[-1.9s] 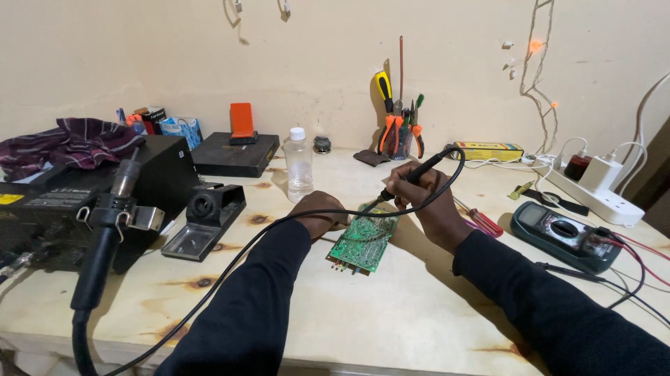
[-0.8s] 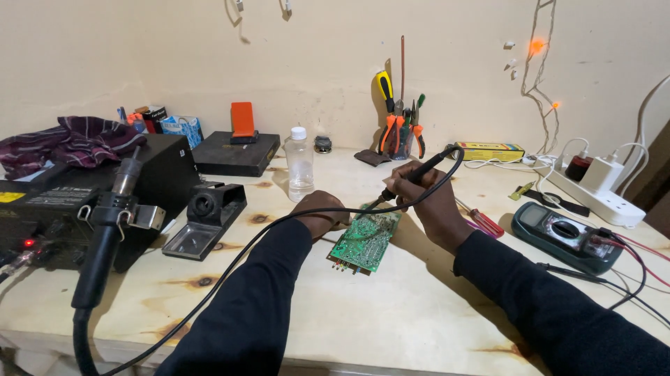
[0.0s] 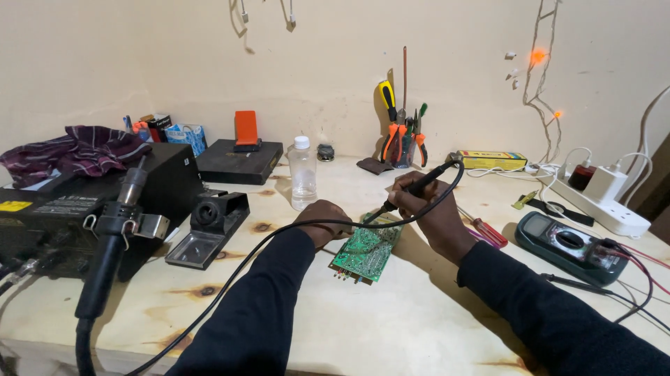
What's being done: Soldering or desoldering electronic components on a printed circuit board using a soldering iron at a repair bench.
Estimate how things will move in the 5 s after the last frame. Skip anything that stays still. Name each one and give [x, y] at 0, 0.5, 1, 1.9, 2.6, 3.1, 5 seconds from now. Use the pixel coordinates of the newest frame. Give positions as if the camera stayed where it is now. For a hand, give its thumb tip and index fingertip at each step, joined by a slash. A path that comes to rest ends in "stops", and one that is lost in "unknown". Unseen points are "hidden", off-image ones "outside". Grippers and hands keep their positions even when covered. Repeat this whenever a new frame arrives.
black soldering iron: [409, 191] [410, 189] [409, 191] [408, 189] [408, 188] [426, 131] outside
left hand: [349, 228]/[350, 231] [351, 224]/[348, 229] [348, 228]/[345, 231] [342, 233]/[342, 234] [347, 232]/[343, 233] [339, 200]/[343, 207] [356, 204]/[360, 204]
right hand: [389, 195]/[393, 195] [391, 188]/[394, 191] [388, 191]/[392, 192] [388, 191]/[392, 194] [390, 187]/[392, 188] [410, 125]/[412, 134] [66, 19]/[95, 54]

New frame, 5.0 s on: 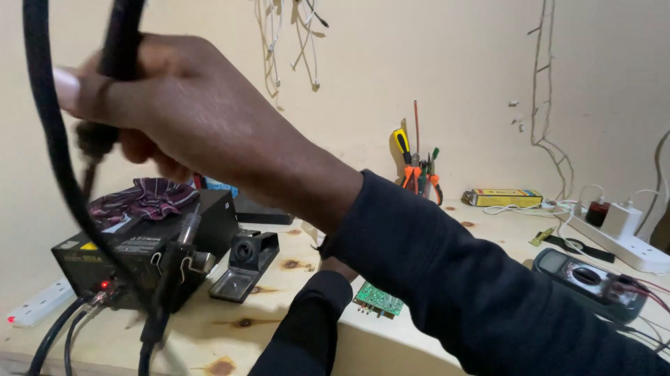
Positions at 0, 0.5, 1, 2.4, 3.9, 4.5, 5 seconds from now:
black soldering iron: [113, 78] [216, 219] [219, 253] [195, 272] [195, 272] [203, 260] [413, 180]
small metal transformer: [421, 227] [421, 227] [421, 227] [413, 227] [366, 199] stops
left hand: [368, 243]/[372, 243] [366, 243]/[369, 243] [367, 246]/[371, 243] [351, 242]/[357, 243] [336, 241]/[338, 245] [351, 239]/[357, 237] [352, 237]/[356, 238]
right hand: [71, 105]/[102, 132] [196, 223]/[200, 224] [227, 263]/[225, 249] [391, 232]/[389, 204] [257, 268]/[246, 254] [211, 249]/[212, 237] [407, 173]/[403, 184]

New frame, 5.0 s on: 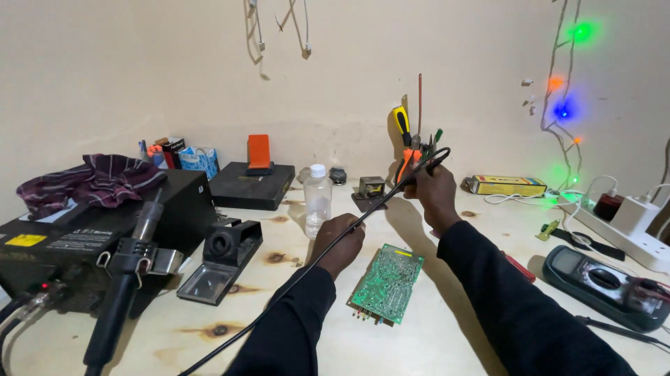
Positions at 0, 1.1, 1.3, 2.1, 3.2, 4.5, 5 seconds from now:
black soldering iron: [421, 170] [421, 175] [421, 175] [427, 175] [428, 176] [434, 202] [433, 209]
left hand: [359, 224]/[362, 226] [358, 229]/[363, 229] [360, 228]/[364, 228] [360, 227]/[363, 234] [362, 228]/[364, 234] [362, 253]/[365, 257] [369, 261]/[368, 255]
right hand: [415, 163]/[410, 174] [407, 178]/[413, 178] [411, 181]/[416, 180] [411, 177]/[420, 179] [409, 181]/[417, 181] [424, 194]/[428, 201] [424, 202]/[426, 204]

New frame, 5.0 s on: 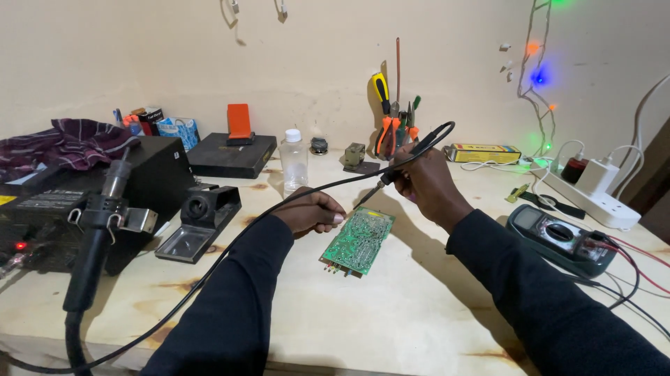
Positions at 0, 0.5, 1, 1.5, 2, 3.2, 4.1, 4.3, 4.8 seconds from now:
right hand: [391, 160]/[392, 162] [384, 169]/[385, 165] [382, 177]/[379, 168] [383, 176]/[381, 169] [384, 177]/[381, 170] [382, 179]/[380, 173] [384, 174]/[382, 166] [382, 177]/[380, 169] [381, 181]/[379, 172]

